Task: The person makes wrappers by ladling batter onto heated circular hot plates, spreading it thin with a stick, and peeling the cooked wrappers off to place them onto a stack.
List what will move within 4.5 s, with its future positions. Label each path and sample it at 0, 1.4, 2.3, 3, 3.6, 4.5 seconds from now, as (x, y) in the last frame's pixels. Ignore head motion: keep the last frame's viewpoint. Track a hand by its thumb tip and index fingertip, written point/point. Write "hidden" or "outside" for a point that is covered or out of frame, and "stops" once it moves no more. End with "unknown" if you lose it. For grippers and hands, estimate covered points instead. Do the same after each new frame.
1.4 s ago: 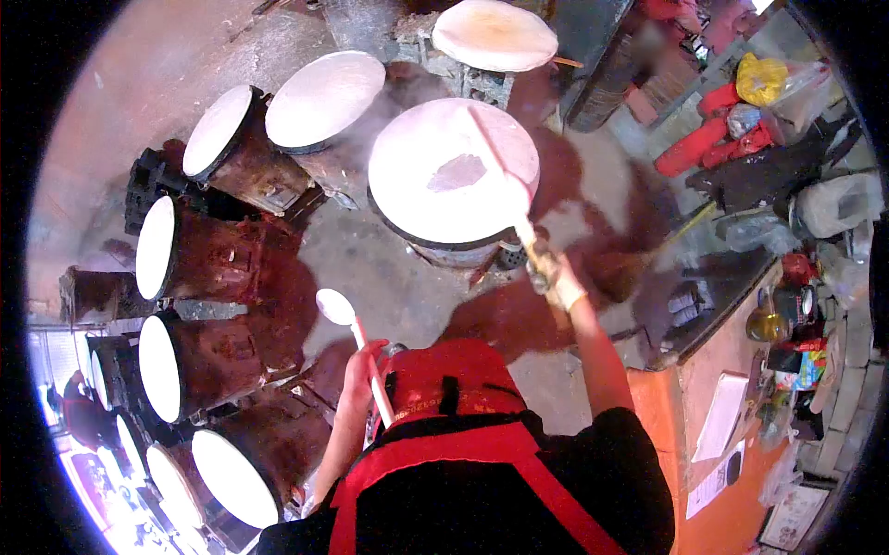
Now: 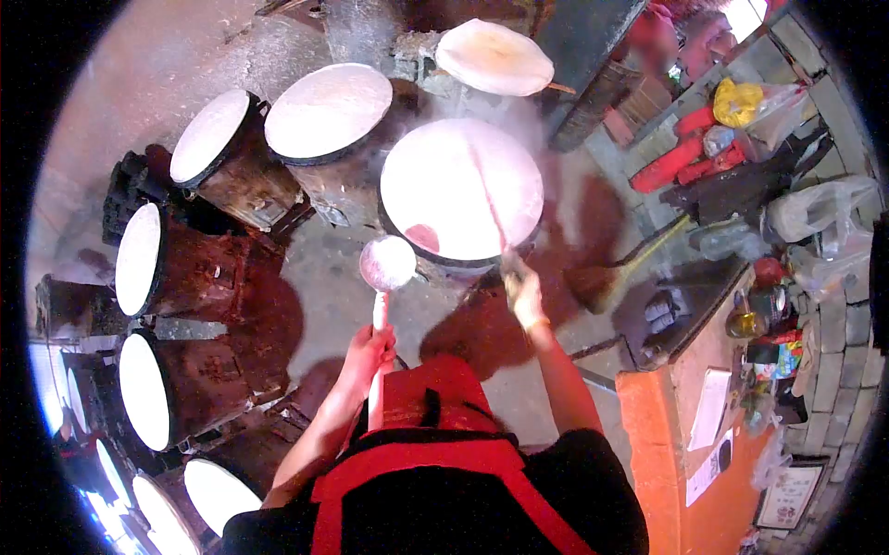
metal ladle with white handle: (382, 298) (349, 374) (219, 456) (350, 550) outside outside
long wooden spreader stick: (497, 229) (405, 282) (231, 469) (363, 548) outside (258, 551)
thin round wrapper: (222, 495) (222, 495) (222, 495) (235, 517) (170, 554) (171, 516)
left hand: (388, 329)/(387, 334) (357, 377)/(357, 383) (220, 449)/(227, 451) (344, 545)/(350, 540) outside outside/(256, 551)
right hand: (506, 272)/(507, 257) (468, 329)/(463, 315) (205, 355)/(212, 358) (248, 498)/(244, 519) unknown

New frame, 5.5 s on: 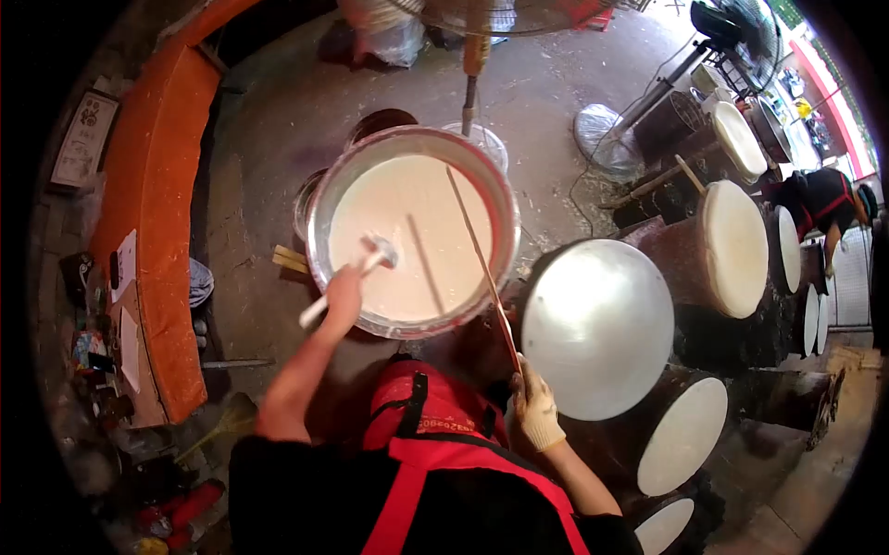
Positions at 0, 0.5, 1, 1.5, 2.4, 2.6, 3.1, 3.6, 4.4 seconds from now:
metal ladle with white handle: (360, 272) (397, 254) (305, 159) (343, 172) (651, 411) (726, 402) (531, 355) (426, 327) (411, 339)
long wooden spreader stick: (490, 284) (415, 263) (413, 232) (476, 272) (610, 444) (632, 425) (597, 418) (592, 421) (607, 375)
left hand: (358, 278)/(363, 263) (400, 257)/(398, 262) (298, 158)/(316, 174) (345, 165)/(338, 182) (641, 419)/(644, 406) (718, 414)/(707, 412) (529, 383)/(519, 383) (426, 355)/(425, 355) (421, 366)/(418, 369)
right hand: (518, 381)/(524, 354) (426, 335)/(430, 303) (417, 385)/(428, 356) (459, 381)/(479, 362) (575, 468)/(591, 462) (598, 446)/(613, 437) (576, 425)/(587, 418) (572, 426)/(586, 421) (596, 395)/(603, 382)

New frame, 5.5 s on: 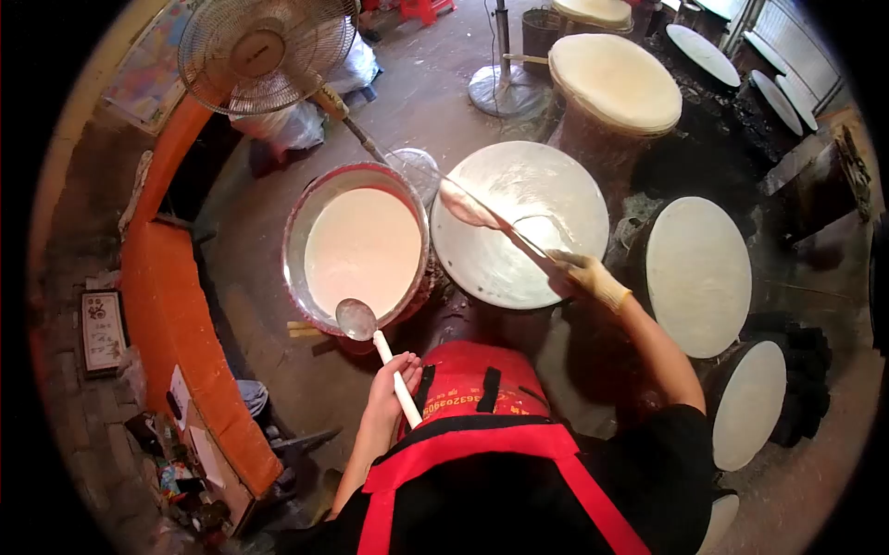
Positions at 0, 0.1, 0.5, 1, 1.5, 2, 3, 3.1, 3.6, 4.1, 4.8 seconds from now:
metal ladle with white handle: (382, 348) (385, 355) (389, 359) (353, 326) (295, 361) (313, 351) (388, 351) (385, 347) (391, 330) (409, 296) (383, 273)
long wooden spreader stick: (517, 236) (514, 238) (526, 284) (528, 344) (422, 249) (427, 273) (537, 275) (521, 276) (555, 320) (501, 309) (504, 321)
left hand: (405, 357)/(406, 356) (406, 363)/(407, 362) (408, 368)/(410, 367) (363, 343)/(366, 341) (308, 372)/(312, 371) (326, 365)/(330, 365) (405, 372)/(407, 376) (397, 365)/(399, 368) (396, 353)/(392, 356) (412, 310)/(408, 315) (389, 279)/(387, 283)
right hand: (564, 274)/(552, 259) (578, 276)/(565, 263) (584, 328)/(577, 315) (531, 421)/(530, 402) (411, 267)/(425, 255) (421, 301)/(428, 288) (542, 305)/(550, 286) (533, 316)/(539, 298) (533, 340)/(550, 328) (494, 370)/(505, 355) (485, 350)/(499, 338)

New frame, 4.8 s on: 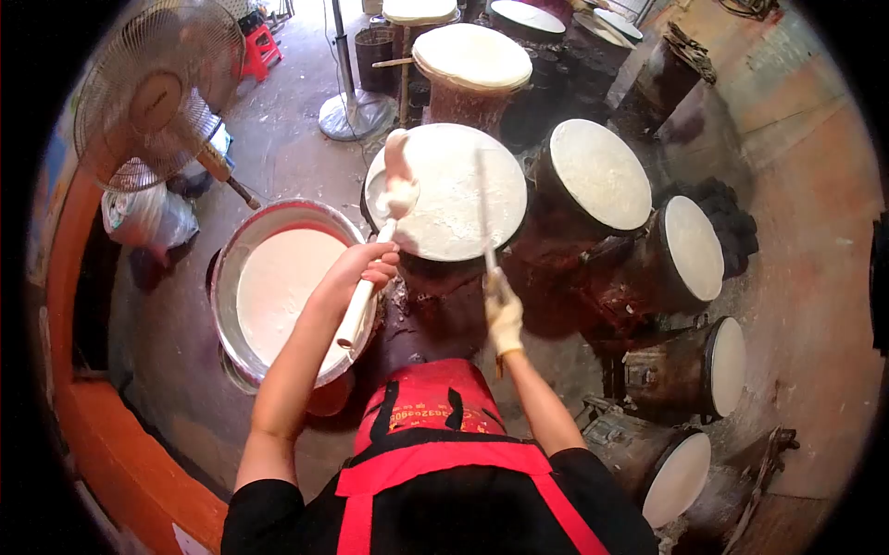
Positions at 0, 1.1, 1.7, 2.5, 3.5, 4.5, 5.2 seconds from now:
metal ladle with white handle: (382, 243) (678, 398) (736, 403) (740, 472) (695, 509) (713, 408) (697, 400)
long wooden spreader stick: (489, 257) (694, 429) (717, 436) outside (657, 535) (676, 482) (688, 488)
thin round wrapper: (676, 479) (676, 479) (686, 480) outside stops
left hand: (391, 246)/(390, 251) (676, 400)/(671, 405) (736, 404)/(730, 407) (742, 469)/(739, 474) (694, 500)/(696, 502) (706, 416)/(702, 413) (691, 410)/(688, 409)
right hand: (487, 288)/(490, 276) (668, 459)/(686, 461) (693, 470)/(691, 473) outside (635, 529)/(645, 539) (668, 476)/(667, 477) (665, 500)/(669, 498)

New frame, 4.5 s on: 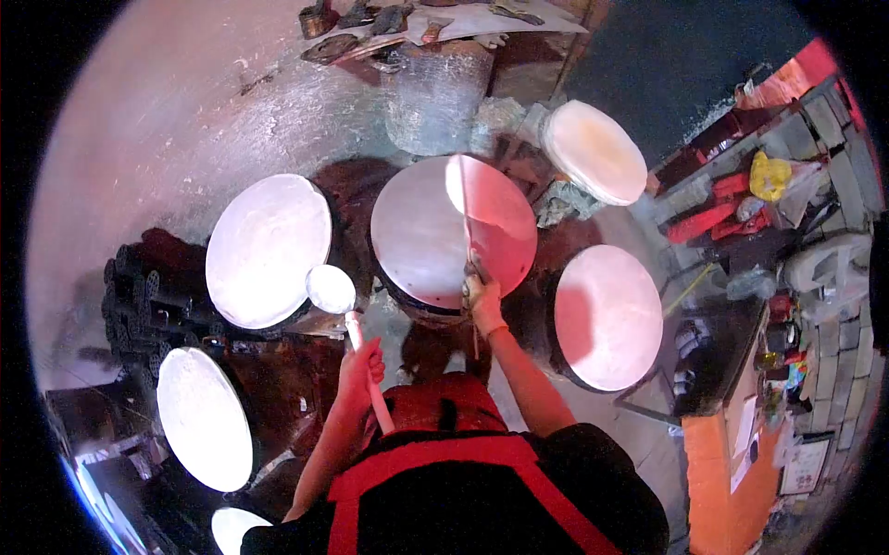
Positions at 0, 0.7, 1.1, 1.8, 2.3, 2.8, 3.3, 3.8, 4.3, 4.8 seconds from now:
metal ladle with white handle: (353, 330) (367, 386) (388, 413) (435, 436) (390, 399) (317, 466) (323, 469) (360, 454) (414, 433) (417, 423)
long wooden spreader stick: (468, 250) (476, 241) (468, 240) (491, 226) (508, 275) (376, 259) (441, 324) (468, 326) (520, 298) (542, 293)
left hand: (373, 340)/(372, 349) (385, 382)/(388, 392) (405, 405)/(408, 398) (454, 429)/(452, 422) (409, 409)/(412, 397) (339, 474)/(344, 465) (338, 474)/(347, 465) (383, 461)/(388, 452) (437, 439)/(438, 430) (437, 428)/(437, 425)
right hand: (467, 279)/(467, 270) (513, 285)/(504, 268) (520, 279)/(504, 265) (523, 248)/(508, 238) (541, 312)/(532, 308) (370, 297)/(377, 277) (434, 351)/(439, 335) (476, 358)/(471, 354) (535, 330)/(528, 321) (535, 306)/(538, 289)

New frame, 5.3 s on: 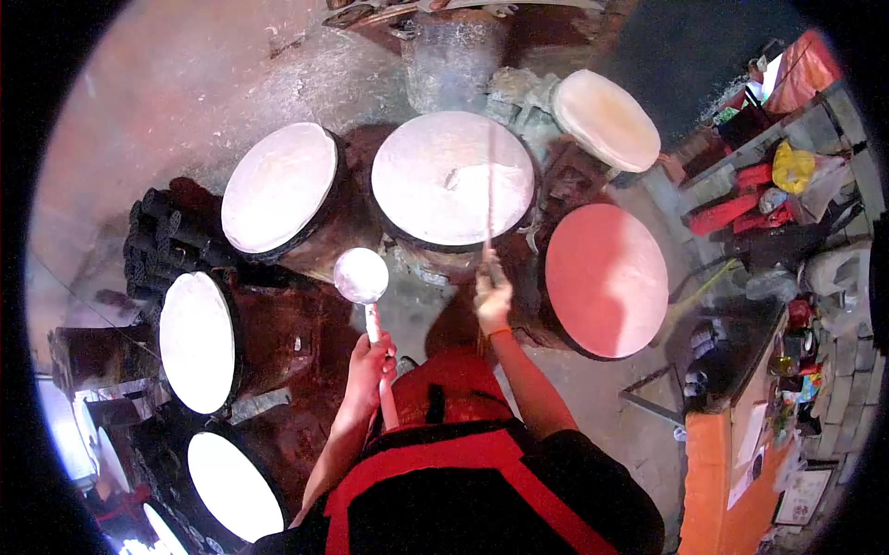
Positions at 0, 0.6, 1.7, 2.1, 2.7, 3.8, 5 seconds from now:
metal ladle with white handle: (372, 322) (396, 237) (359, 390) (298, 399) (238, 427) (195, 344) (261, 316)
long wooden spreader stick: (489, 236) (491, 269) (519, 224) (513, 227) (283, 201) (319, 114) (541, 6)
thin round wrapper: (279, 187) (279, 187) (279, 187) (279, 187) (279, 187) (300, 189) (516, 118)
left hand: (387, 339)/(386, 337) (402, 243)/(402, 252) (362, 392)/(364, 393) (305, 395)/(306, 402) (241, 421)/(246, 424) (196, 349)/(203, 339) (268, 320)/(272, 318)
right hand: (483, 268)/(488, 253) (496, 321)/(501, 300) (520, 242)/(521, 249) (496, 231)/(501, 233) (310, 255)/(308, 251) (314, 120)/(326, 114) (578, 48)/(588, 50)

